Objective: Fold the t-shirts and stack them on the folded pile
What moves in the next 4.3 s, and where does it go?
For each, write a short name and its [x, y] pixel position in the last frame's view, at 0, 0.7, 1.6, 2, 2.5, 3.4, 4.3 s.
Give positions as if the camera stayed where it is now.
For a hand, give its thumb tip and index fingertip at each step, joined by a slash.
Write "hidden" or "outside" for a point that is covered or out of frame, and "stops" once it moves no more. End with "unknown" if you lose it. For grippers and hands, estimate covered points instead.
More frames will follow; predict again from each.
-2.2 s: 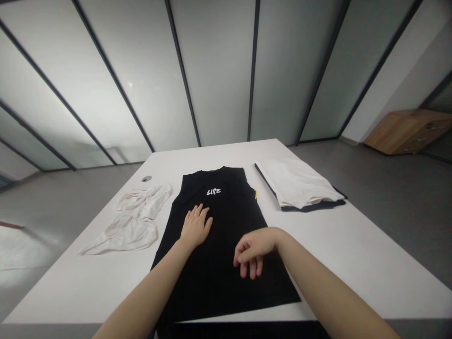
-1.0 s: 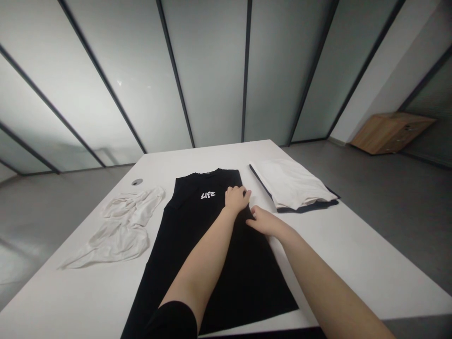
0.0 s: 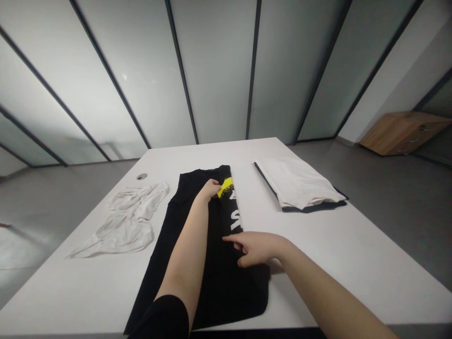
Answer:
right hand: [243, 267]/[221, 239] [238, 273]/[220, 275] [233, 293]/[230, 291] [232, 291]/[230, 290] [224, 282]/[214, 286] [219, 253]/[215, 229] [217, 255]/[211, 241]

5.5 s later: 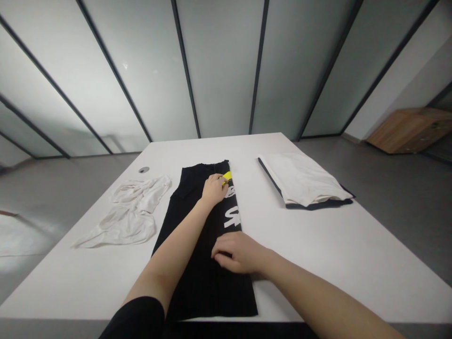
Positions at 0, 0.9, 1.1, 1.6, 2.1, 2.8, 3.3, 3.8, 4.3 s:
left hand: [226, 185]/[227, 182] [230, 185]/[232, 186] [228, 182]/[231, 182] [220, 178]/[218, 173] [221, 175]/[220, 174] [222, 175]/[220, 174] [232, 183]/[228, 174] [229, 179]/[228, 175] [222, 177]/[226, 180]
right hand: [218, 258]/[213, 262] [224, 230]/[220, 230] [224, 231]/[219, 225] [228, 248]/[222, 250] [229, 235]/[222, 235] [248, 241]/[242, 241] [218, 247]/[216, 223] [224, 252]/[216, 250] [218, 225]/[217, 207]

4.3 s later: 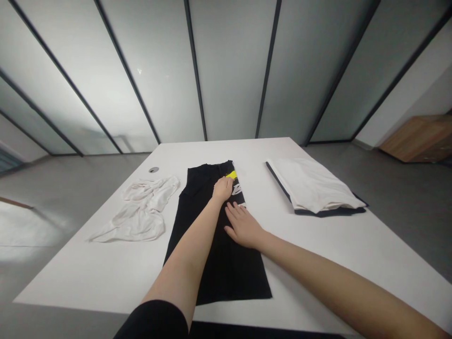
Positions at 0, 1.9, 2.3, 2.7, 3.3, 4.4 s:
black printed t-shirt: [211, 227] [207, 243] stops
left hand: [230, 180]/[233, 182] [238, 217]/[239, 212] [239, 215]/[241, 214] [244, 220]/[248, 218] [247, 220]/[254, 222] [255, 234]/[256, 226]
right hand: [225, 227]/[225, 209] [253, 215]/[242, 211] [237, 198]/[240, 188] [241, 182]/[245, 177] [258, 177]/[258, 174] [245, 184]/[249, 177]

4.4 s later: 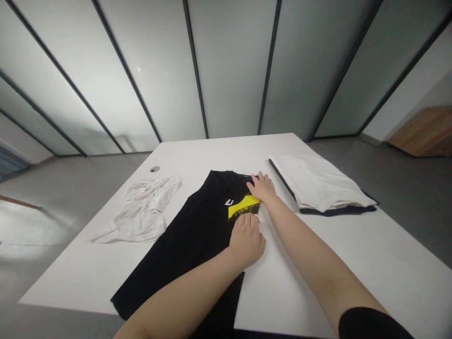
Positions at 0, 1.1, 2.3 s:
left hand: [258, 234]/[260, 226] [263, 234]/[256, 215] [266, 209]/[253, 193]
right hand: [248, 182]/[252, 175] [251, 192]/[252, 196] [253, 180]/[249, 174]

